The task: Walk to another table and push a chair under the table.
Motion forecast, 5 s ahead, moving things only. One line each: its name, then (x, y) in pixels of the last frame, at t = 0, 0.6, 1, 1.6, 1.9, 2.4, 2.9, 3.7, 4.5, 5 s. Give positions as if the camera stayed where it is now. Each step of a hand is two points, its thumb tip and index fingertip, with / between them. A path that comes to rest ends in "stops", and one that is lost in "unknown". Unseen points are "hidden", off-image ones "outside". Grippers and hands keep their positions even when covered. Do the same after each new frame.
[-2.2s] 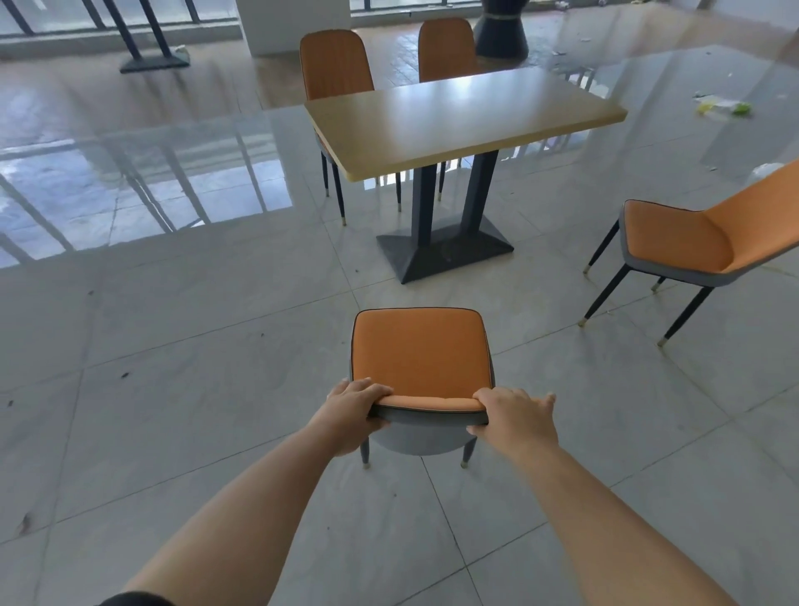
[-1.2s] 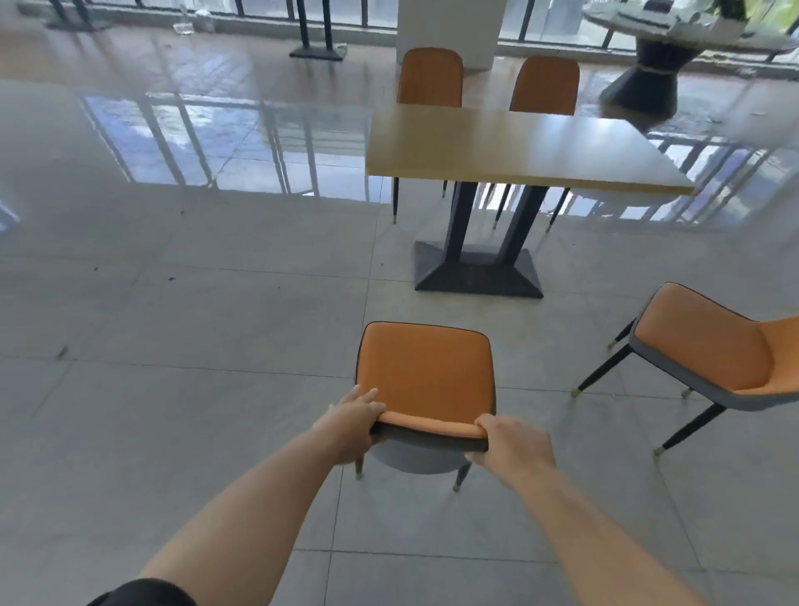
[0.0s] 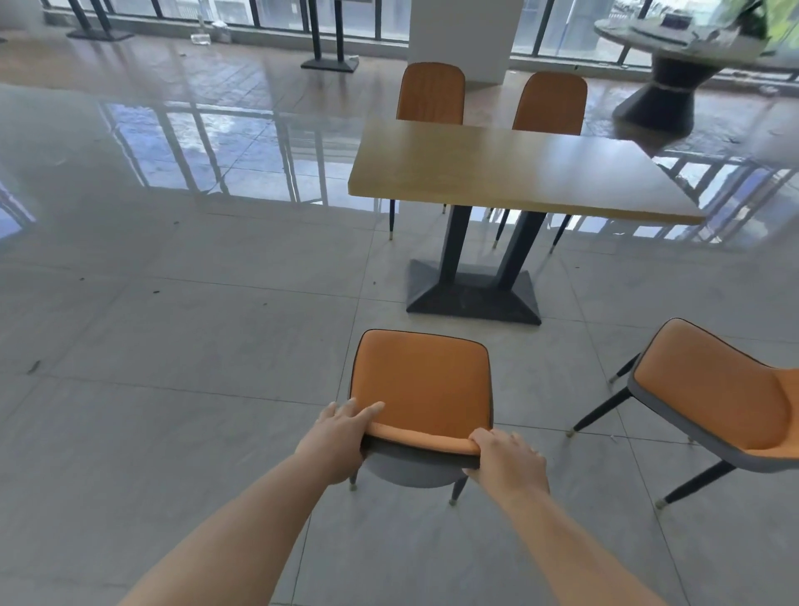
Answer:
orange chair with gray back: (421, 400) (426, 368) (448, 331) (446, 296) (438, 281) (432, 267) (432, 257) (432, 241) (432, 261) (430, 268)
left hand: (368, 443)/(378, 399) (396, 414)/(399, 382) (411, 368)/(415, 347) (422, 327)/(425, 312) (420, 312)/(420, 296) (408, 294)/(411, 282) (401, 278)/(405, 263) (398, 251)/(406, 246) (404, 280)/(405, 268) (402, 290)/(402, 272)
right hand: (461, 458)/(467, 444) (470, 418)/(474, 404) (486, 374)/(488, 363) (488, 331)/(489, 321) (483, 311)/(483, 303) (469, 296)/(470, 288) (459, 285)/(462, 278) (463, 264)/(461, 254) (464, 291)/(463, 269) (466, 304)/(464, 274)

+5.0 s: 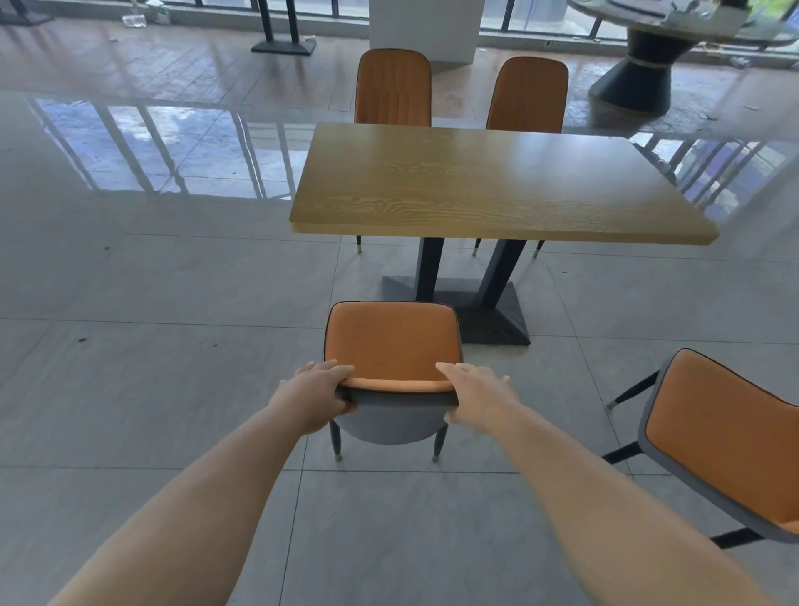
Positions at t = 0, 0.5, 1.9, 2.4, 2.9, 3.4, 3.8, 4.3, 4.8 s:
orange chair with gray back: (392, 362) (393, 367) (393, 379) (388, 378) (392, 381) (399, 382) (398, 381) (397, 381) (419, 369)
left hand: (354, 401)/(354, 368) (344, 400)/(348, 395) (340, 421)/(343, 421) (329, 421)/(333, 418) (340, 426)/(347, 420) (350, 424)/(355, 421) (348, 423)/(353, 418) (348, 427)/(351, 416) (383, 418)/(352, 338)
right hand: (444, 416)/(438, 365) (452, 405)/(438, 388) (454, 429)/(437, 407) (445, 428)/(428, 404) (455, 429)/(438, 410) (466, 431)/(447, 410) (462, 430)/(443, 407) (457, 437)/(445, 403) (432, 399)/(460, 338)

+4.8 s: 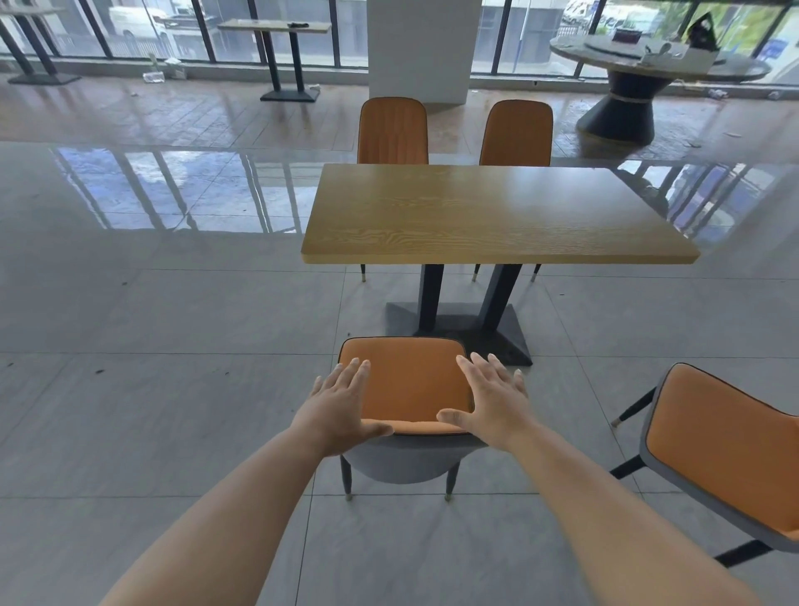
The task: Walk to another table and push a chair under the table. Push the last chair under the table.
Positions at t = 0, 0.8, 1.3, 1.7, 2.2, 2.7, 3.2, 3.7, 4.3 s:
orange chair with gray back: (734, 454) (734, 454) (734, 454) (734, 454) (734, 454) (734, 454) (734, 454) (717, 454) (701, 481)
left hand: (392, 424)/(363, 354) (619, 391)/(594, 291) outside outside outside outside outside outside outside
right hand: (436, 406)/(459, 351) (694, 409)/(742, 343) outside outside outside outside outside outside outside

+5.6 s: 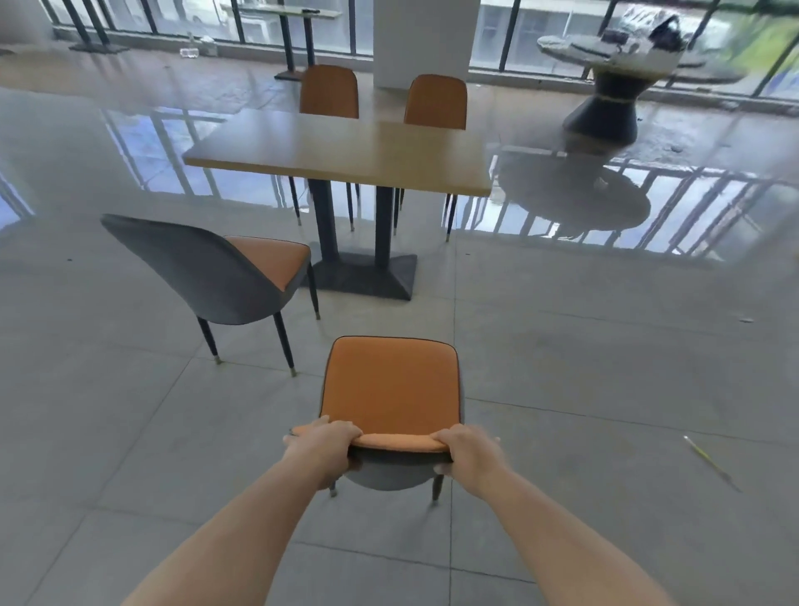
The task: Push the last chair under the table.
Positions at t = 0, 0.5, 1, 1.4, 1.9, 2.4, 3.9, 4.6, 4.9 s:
orange chair with gray back: (392, 405) (388, 394) (385, 374) (385, 356) (385, 337) (388, 314) (401, 281) (402, 281) (407, 285)
left hand: (357, 456)/(361, 449) (324, 426)/(338, 407) (322, 394)/(344, 368) (340, 369)/(350, 346) (338, 334)/(349, 318) (337, 298)/(349, 286) (370, 256)/(376, 244) (374, 253)/(378, 239) (379, 259)/(383, 246)
right hand: (438, 462)/(429, 434) (424, 442)/(418, 417) (415, 405)/(412, 382) (416, 375)/(414, 355) (408, 341)/(407, 325) (401, 305)/(402, 292) (425, 260)/(423, 250) (428, 260)/(423, 251) (434, 265)/(431, 256)

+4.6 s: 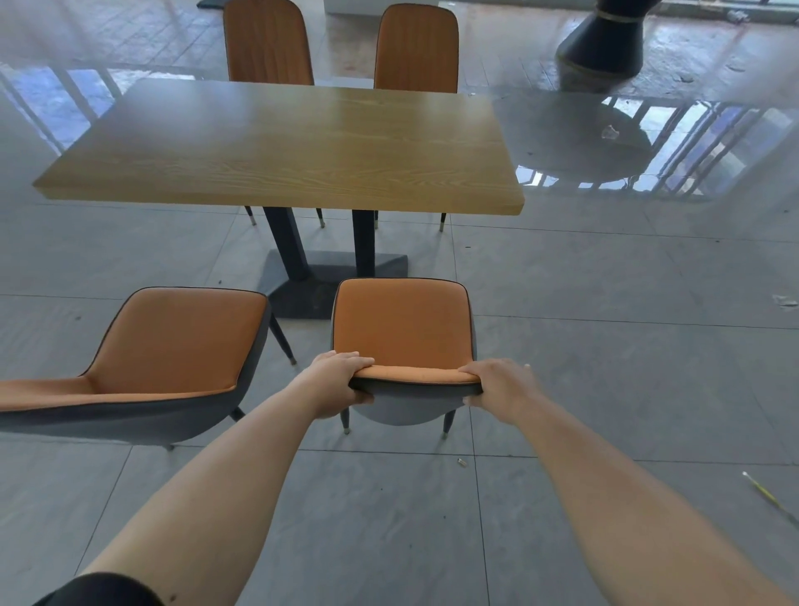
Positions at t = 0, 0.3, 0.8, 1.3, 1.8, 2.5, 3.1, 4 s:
orange chair with gray back: (403, 345) (414, 353) (420, 363) (419, 369) (417, 372) (412, 370) (419, 367) (421, 369)
left hand: (372, 394)/(373, 354) (382, 407)/(385, 367) (385, 418)/(388, 380) (384, 424)/(387, 386) (385, 430)/(393, 373) (373, 421)/(393, 390) (379, 413)/(399, 384) (390, 422)/(398, 376)
right hand: (465, 396)/(454, 375) (478, 408)/(468, 384) (484, 420)/(472, 393) (485, 426)/(475, 396) (479, 434)/(478, 382) (481, 423)/(466, 399) (488, 423)/(474, 393) (475, 431)/(481, 376)

